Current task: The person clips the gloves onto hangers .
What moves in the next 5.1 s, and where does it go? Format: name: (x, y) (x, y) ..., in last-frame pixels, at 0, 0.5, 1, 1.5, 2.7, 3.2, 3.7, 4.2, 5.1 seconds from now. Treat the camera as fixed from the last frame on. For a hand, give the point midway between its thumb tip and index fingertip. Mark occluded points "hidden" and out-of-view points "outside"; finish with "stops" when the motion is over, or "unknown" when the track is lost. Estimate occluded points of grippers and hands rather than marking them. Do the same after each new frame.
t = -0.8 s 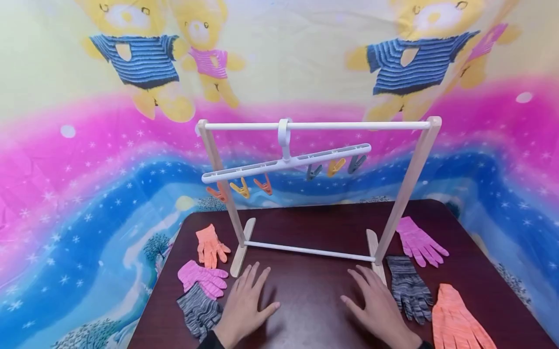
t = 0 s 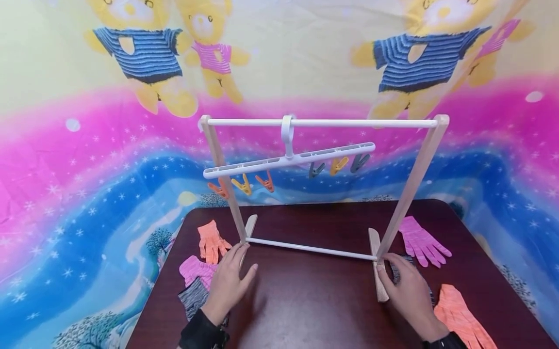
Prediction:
left hand: (255, 255) (235, 234) (228, 212) (239, 199) (237, 207) (237, 208) (235, 211) (235, 214) (235, 217)
right hand: (385, 263) (405, 239) (403, 221) (396, 220) (396, 224) (397, 221) (396, 219) (395, 215) (393, 213)

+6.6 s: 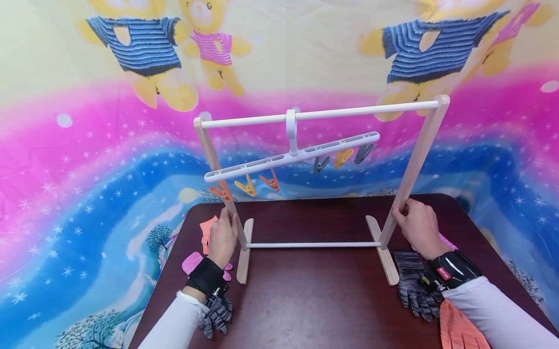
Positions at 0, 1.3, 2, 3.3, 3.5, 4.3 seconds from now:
left hand: (236, 215) (237, 214) (238, 214) (235, 224) (234, 229) (236, 251)
right hand: (400, 210) (400, 209) (400, 208) (403, 215) (402, 220) (385, 243)

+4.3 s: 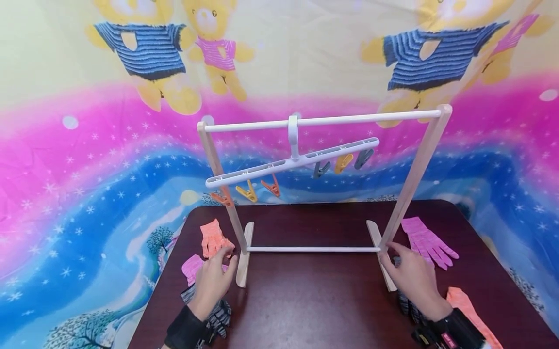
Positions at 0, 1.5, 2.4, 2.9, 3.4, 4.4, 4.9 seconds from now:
gray and black knit glove: (217, 316) (217, 316) (217, 316) (217, 316) (210, 309) (202, 312) (201, 312)
left hand: (236, 254) (200, 275) (187, 288) (194, 306) (197, 307) (191, 300) (190, 299)
right hand: (385, 248) (325, 266) (301, 280) (292, 285) (292, 286) (291, 282) (290, 279)

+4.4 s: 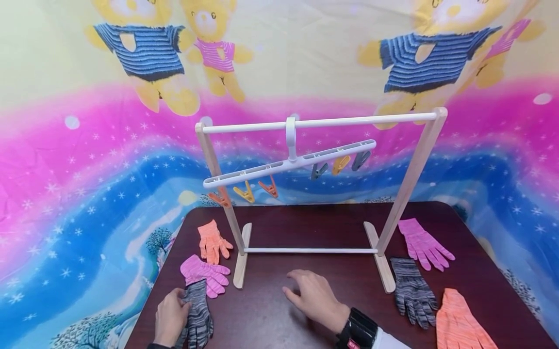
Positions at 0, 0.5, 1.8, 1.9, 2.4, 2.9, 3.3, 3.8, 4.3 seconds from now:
gray and black knit glove: (198, 312) (197, 312) (211, 297) (212, 294) (216, 280) (217, 270) (217, 263) (218, 258) (218, 253)
left hand: (188, 302) (187, 301) (202, 283) (202, 281) (207, 266) (208, 261) (207, 254) (207, 250) (205, 246)
right hand: (288, 283) (287, 280) (284, 271) (283, 271) (279, 264) (269, 255) (263, 248) (255, 238) (245, 229)

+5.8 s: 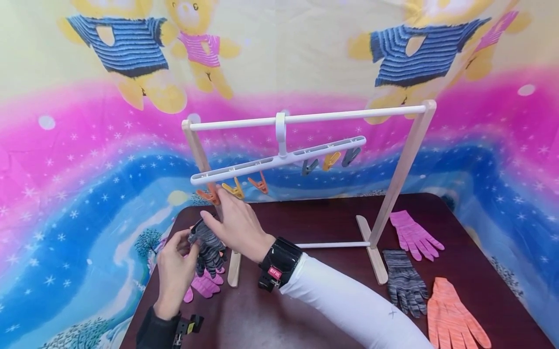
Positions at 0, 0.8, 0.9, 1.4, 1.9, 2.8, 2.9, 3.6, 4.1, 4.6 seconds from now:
white hanger with colored clips: (283, 159) (283, 159) (283, 159) (288, 157) (293, 154) stops
gray and black knit glove: (209, 247) (210, 247) (211, 246) (214, 247) (217, 246) (226, 246) (227, 247) (234, 247) stops
left hand: (197, 237) (199, 240) (200, 239) (203, 239) (206, 240) (217, 238) (219, 238) (226, 236) (230, 234) (231, 230)
right hand: (210, 201) (211, 210) (212, 210) (217, 206) (221, 204) (227, 202) (228, 202) (225, 199) stops

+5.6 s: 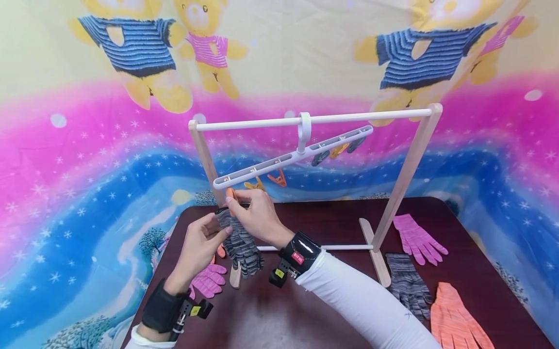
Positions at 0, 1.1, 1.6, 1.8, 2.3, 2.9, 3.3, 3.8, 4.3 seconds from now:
gray and black knit glove: (240, 241) (240, 241) (241, 239) (242, 239) (239, 237) (238, 239) (241, 238) (244, 226) (245, 231)
right hand: (228, 203) (222, 202) (223, 203) (224, 203) (226, 205) (226, 210) (228, 217) (236, 224) (244, 229)

